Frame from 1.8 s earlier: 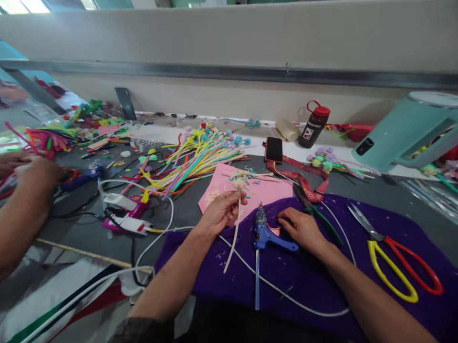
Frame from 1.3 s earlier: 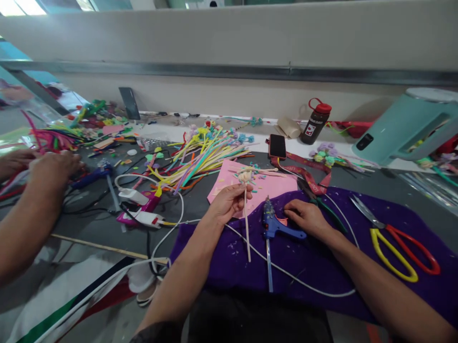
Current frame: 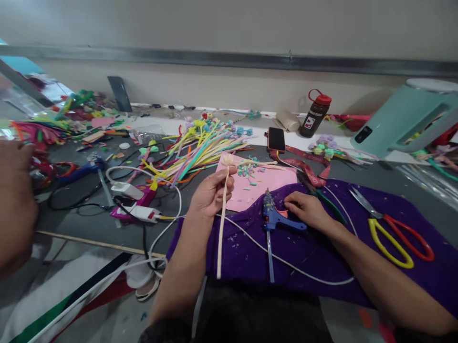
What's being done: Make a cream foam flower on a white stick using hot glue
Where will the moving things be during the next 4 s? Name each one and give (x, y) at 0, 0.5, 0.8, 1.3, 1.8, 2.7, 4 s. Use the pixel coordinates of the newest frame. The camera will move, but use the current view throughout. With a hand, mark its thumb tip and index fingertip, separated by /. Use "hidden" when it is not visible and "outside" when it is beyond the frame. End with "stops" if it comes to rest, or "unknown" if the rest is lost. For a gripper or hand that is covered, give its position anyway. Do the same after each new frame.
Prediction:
cream flower on white stick: (223, 212) (221, 200) (217, 199) (222, 196) (225, 194) (252, 214) (251, 214)
left hand: (230, 174)/(236, 173) (215, 170)/(221, 169) (211, 169)/(217, 168) (214, 170)/(220, 166) (217, 170)/(222, 169) (254, 183)/(256, 188) (255, 182)/(254, 194)
right hand: (287, 205)/(285, 206) (289, 203)/(286, 206) (276, 212)/(273, 214) (236, 174)/(233, 175) (237, 176)/(235, 175) (257, 187)/(265, 195) (258, 185)/(259, 190)

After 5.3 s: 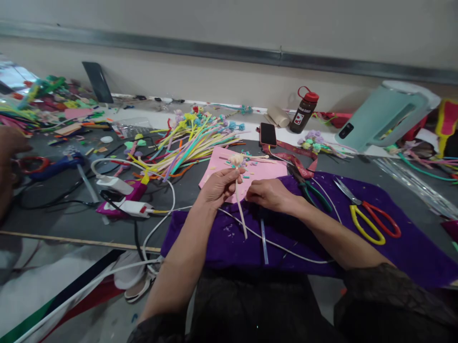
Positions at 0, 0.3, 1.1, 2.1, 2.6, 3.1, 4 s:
cream flower on white stick: (238, 196) (231, 200) (236, 200) (246, 207) stops
blue hot glue gun: (262, 212) (262, 212) (288, 186) (284, 186) stops
left hand: (242, 172)/(244, 172) (241, 173)/(242, 172) (235, 169)/(239, 171) (247, 175)/(251, 181) stops
right hand: (250, 198)/(249, 200) (256, 190)/(250, 191) (290, 201)/(281, 194) (280, 199)/(279, 209) (280, 198)/(280, 209) (278, 200)/(279, 208) (279, 200)/(279, 206)

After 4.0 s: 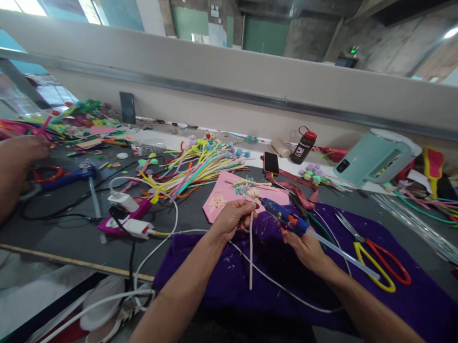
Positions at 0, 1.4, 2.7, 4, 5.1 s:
cream flower on white stick: (251, 233) (237, 227) (250, 239) (245, 243) (230, 248)
blue hot glue gun: (289, 219) (278, 232) (272, 232) stops
left hand: (256, 204)/(258, 210) (245, 195)/(248, 199) (255, 203)/(257, 214) (258, 208)/(260, 214) (261, 220)/(260, 228)
right hand: (285, 231)/(285, 237) (289, 241)/(283, 227) (258, 209)/(259, 208) (272, 200)/(270, 202) (270, 211)/(269, 212)

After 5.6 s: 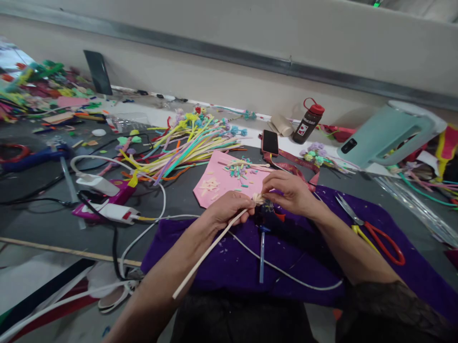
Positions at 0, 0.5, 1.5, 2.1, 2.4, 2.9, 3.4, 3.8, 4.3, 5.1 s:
cream flower on white stick: (220, 236) (219, 238) (244, 223) (245, 222) (245, 223) (245, 224) (244, 220) (253, 222) (261, 226) (260, 229)
left hand: (254, 205)/(254, 214) (254, 205)/(254, 213) (257, 195)/(253, 201) (258, 195)/(252, 203) (258, 196)/(253, 203) (259, 197)/(253, 204) (252, 189)/(252, 195) (251, 190)/(257, 192) (240, 185)/(243, 169) (243, 191)/(245, 173)
right hand: (266, 196)/(264, 198) (264, 195)/(262, 199) (261, 191)/(262, 195) (266, 185)/(267, 194) (266, 185)/(268, 193) (265, 185)/(268, 195) (272, 179)/(264, 194) (250, 201)/(250, 210) (251, 205)/(255, 213) (250, 213)/(254, 219)

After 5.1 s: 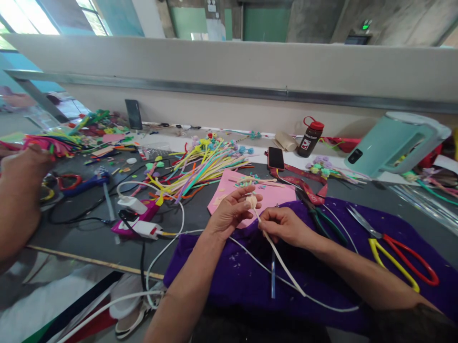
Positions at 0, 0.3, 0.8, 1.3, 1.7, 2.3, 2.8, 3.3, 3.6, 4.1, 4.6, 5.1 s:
cream flower on white stick: (270, 240) (272, 230) (264, 230) (232, 206) (218, 212) (207, 215) (214, 216) (243, 232) (249, 235) (253, 233) stops
left hand: (252, 204)/(254, 188) (259, 205)/(261, 198) (258, 202)/(259, 202) (223, 183)/(223, 185) (211, 180)/(213, 182) (213, 183)/(215, 183) (220, 185)/(223, 187) (250, 197)/(252, 198) (256, 198)/(255, 205) stops
right hand: (260, 225)/(265, 231) (264, 214)/(268, 222) (260, 217)/(265, 225) (257, 248)/(263, 257) (267, 239)/(270, 245) (229, 212)/(227, 211) (239, 205)/(236, 205) (263, 203)/(264, 206) (261, 202)/(261, 206) (260, 201)/(260, 204) (265, 191)/(261, 199) (260, 199)/(261, 205)

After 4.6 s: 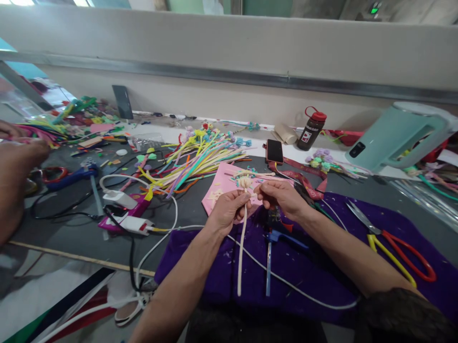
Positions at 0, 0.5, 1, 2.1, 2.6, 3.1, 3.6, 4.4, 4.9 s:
cream flower on white stick: (243, 229) (247, 230) (246, 230) (244, 227) (243, 229) (246, 218) (243, 219) (243, 234) (246, 235)
blue hot glue gun: (276, 233) (276, 233) (276, 233) (276, 233) (276, 233) (276, 233) (278, 231) (290, 208) (289, 209)
left hand: (252, 194)/(249, 205) (254, 195)/(252, 204) (254, 195)/(252, 206) (247, 196)/(253, 199) (246, 195)/(251, 199) (246, 193)/(250, 193) (243, 192)/(242, 195) (243, 193)/(247, 195) (245, 196)/(251, 197)
right hand: (261, 187)/(257, 195) (255, 195)/(257, 201) (256, 196)/(257, 200) (253, 211)/(253, 213) (254, 209)/(251, 210) (286, 224)/(283, 218) (287, 240)/(285, 227) (293, 220)/(273, 217) (289, 223)/(280, 234)

